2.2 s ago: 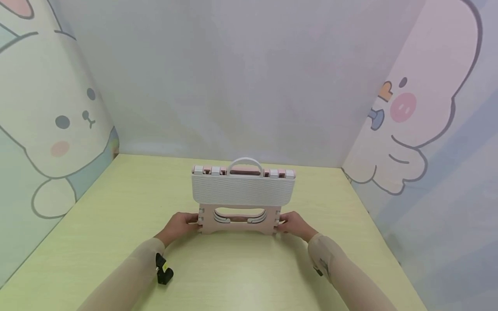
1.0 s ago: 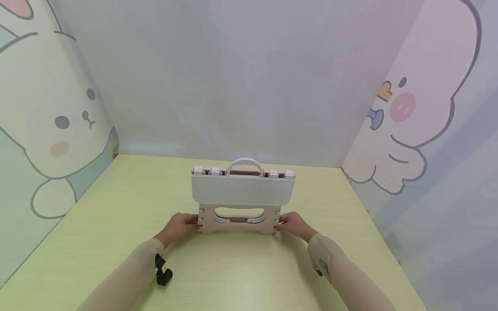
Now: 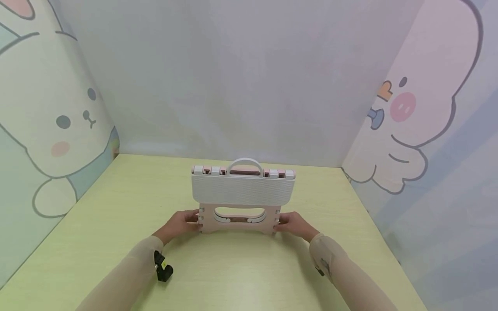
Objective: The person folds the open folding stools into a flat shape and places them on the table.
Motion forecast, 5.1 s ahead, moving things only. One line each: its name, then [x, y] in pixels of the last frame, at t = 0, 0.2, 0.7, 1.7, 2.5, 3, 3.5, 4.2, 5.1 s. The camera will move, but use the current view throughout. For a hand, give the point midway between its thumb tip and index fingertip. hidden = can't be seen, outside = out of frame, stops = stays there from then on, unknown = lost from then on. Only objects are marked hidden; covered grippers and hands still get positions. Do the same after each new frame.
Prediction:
left hand: [200, 221] [202, 214] [207, 212] stops
right hand: [273, 226] [274, 219] [273, 214] stops

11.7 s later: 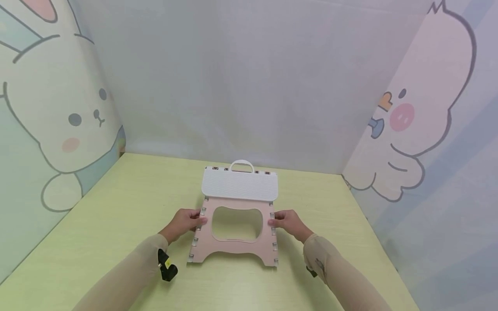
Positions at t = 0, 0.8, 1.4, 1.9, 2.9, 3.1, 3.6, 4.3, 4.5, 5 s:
pink and white folding stool: [237, 212] [237, 214] [236, 215] [237, 217] [238, 217] [238, 217] [238, 218] [237, 221] stops
left hand: [205, 220] [205, 221] [204, 223] [205, 224] [207, 224] [208, 225] [207, 225] [205, 228] stops
right hand: [268, 224] [269, 225] [269, 226] [269, 227] [270, 228] [270, 228] [269, 228] [268, 231] stops

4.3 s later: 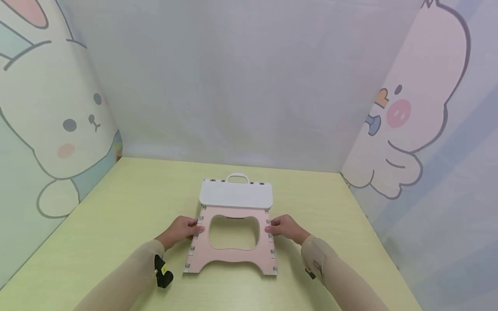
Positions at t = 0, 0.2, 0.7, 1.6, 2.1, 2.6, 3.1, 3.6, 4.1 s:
pink and white folding stool: [234, 223] [234, 224] [235, 225] [234, 228] [234, 230] [234, 232] [234, 233] [237, 234] hidden
left hand: [202, 231] [202, 232] [203, 233] [202, 238] [202, 241] stops
right hand: [265, 232] [265, 233] [266, 235] [266, 238] [267, 240] [267, 241] [268, 242] [270, 243] unknown

